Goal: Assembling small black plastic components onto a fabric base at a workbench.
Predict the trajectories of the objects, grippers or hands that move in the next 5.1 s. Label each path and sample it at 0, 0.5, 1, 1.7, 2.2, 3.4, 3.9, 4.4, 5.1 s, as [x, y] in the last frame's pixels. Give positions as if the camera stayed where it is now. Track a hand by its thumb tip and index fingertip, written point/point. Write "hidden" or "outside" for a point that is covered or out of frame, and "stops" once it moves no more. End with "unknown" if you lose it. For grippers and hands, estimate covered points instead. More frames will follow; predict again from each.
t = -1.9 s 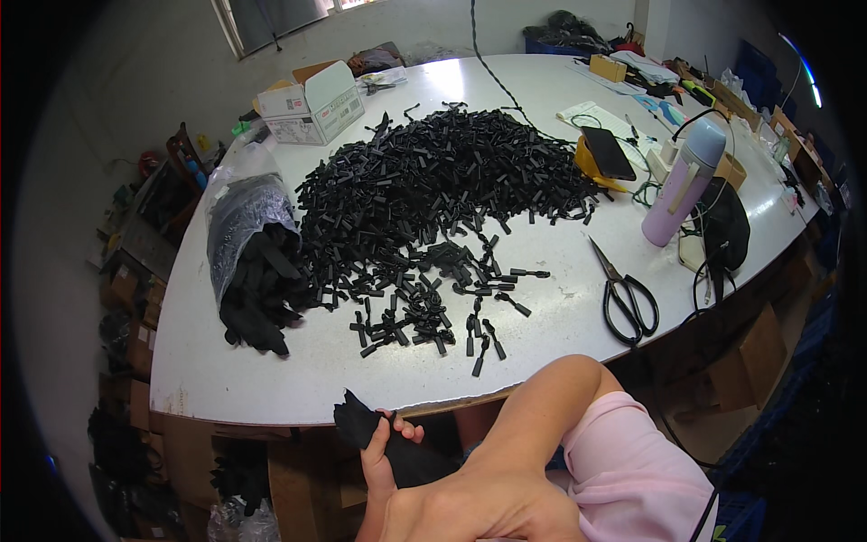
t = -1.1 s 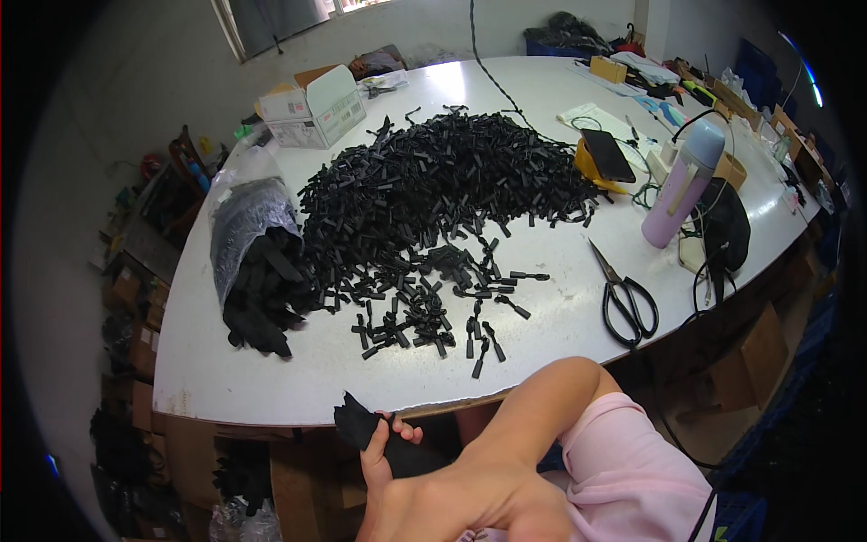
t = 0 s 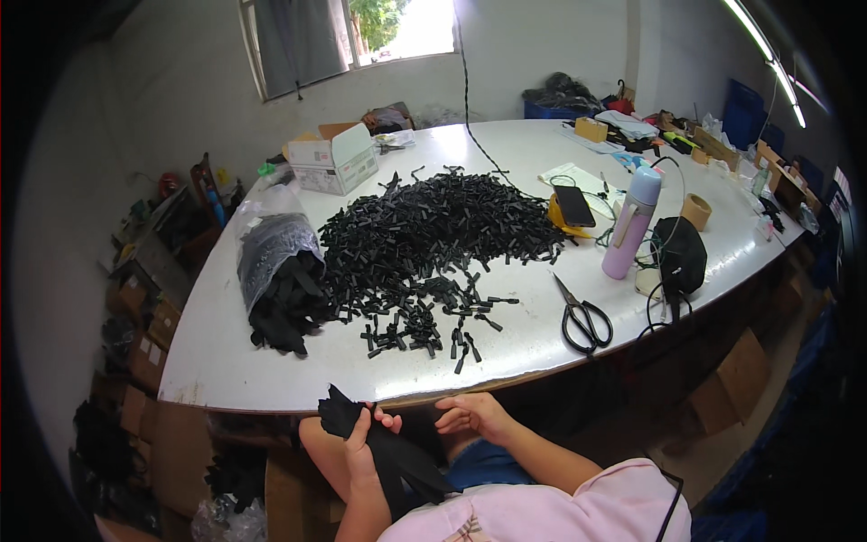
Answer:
bundle of black fabric zipper strips: [379, 442] [374, 422] [372, 394] [288, 249] [315, 288] [371, 339] [354, 327] [368, 314] [358, 320]
left hand: [363, 411]/[368, 409] [372, 399]/[369, 395] [383, 382]/[383, 379] [274, 230]/[286, 211] [240, 297]/[238, 290] [251, 349]/[222, 324] [252, 376]/[265, 374] [275, 391]/[294, 379] [271, 390]/[287, 381]
right hand: [459, 399]/[440, 407] [447, 426]/[439, 423] [457, 397]/[443, 377] [426, 291]/[419, 271] [424, 285]/[421, 269] [418, 297]/[415, 281] stops

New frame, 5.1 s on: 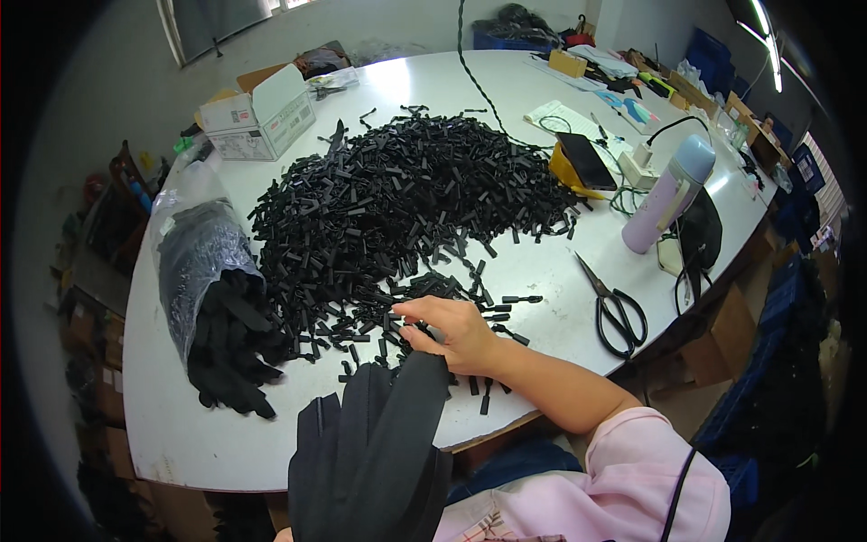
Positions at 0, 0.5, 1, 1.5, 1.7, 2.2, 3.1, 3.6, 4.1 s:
bundle of black fabric zipper strips: [368, 467] [428, 509] [394, 532] [382, 517] [410, 500] [425, 476] [433, 485] [419, 494] [422, 492]
small black zipper slider with pull tab: [485, 397] [485, 397] [485, 397] [485, 397] [485, 397] [476, 415] [459, 445] [457, 457] [461, 463]
left hand: outside outside [372, 513]/[364, 500] [360, 503]/[356, 494] [426, 484]/[420, 475] [454, 463]/[441, 455] [468, 471]/[456, 461] [456, 477]/[443, 467] [457, 477]/[449, 465]
right hand: [407, 332]/[400, 310] [403, 333]/[399, 310] [432, 457]/[401, 411] [479, 480]/[468, 455] [506, 375]/[502, 360] [490, 369]/[491, 366] [478, 465]/[471, 463] [470, 473]/[466, 467] [467, 471]/[471, 468]

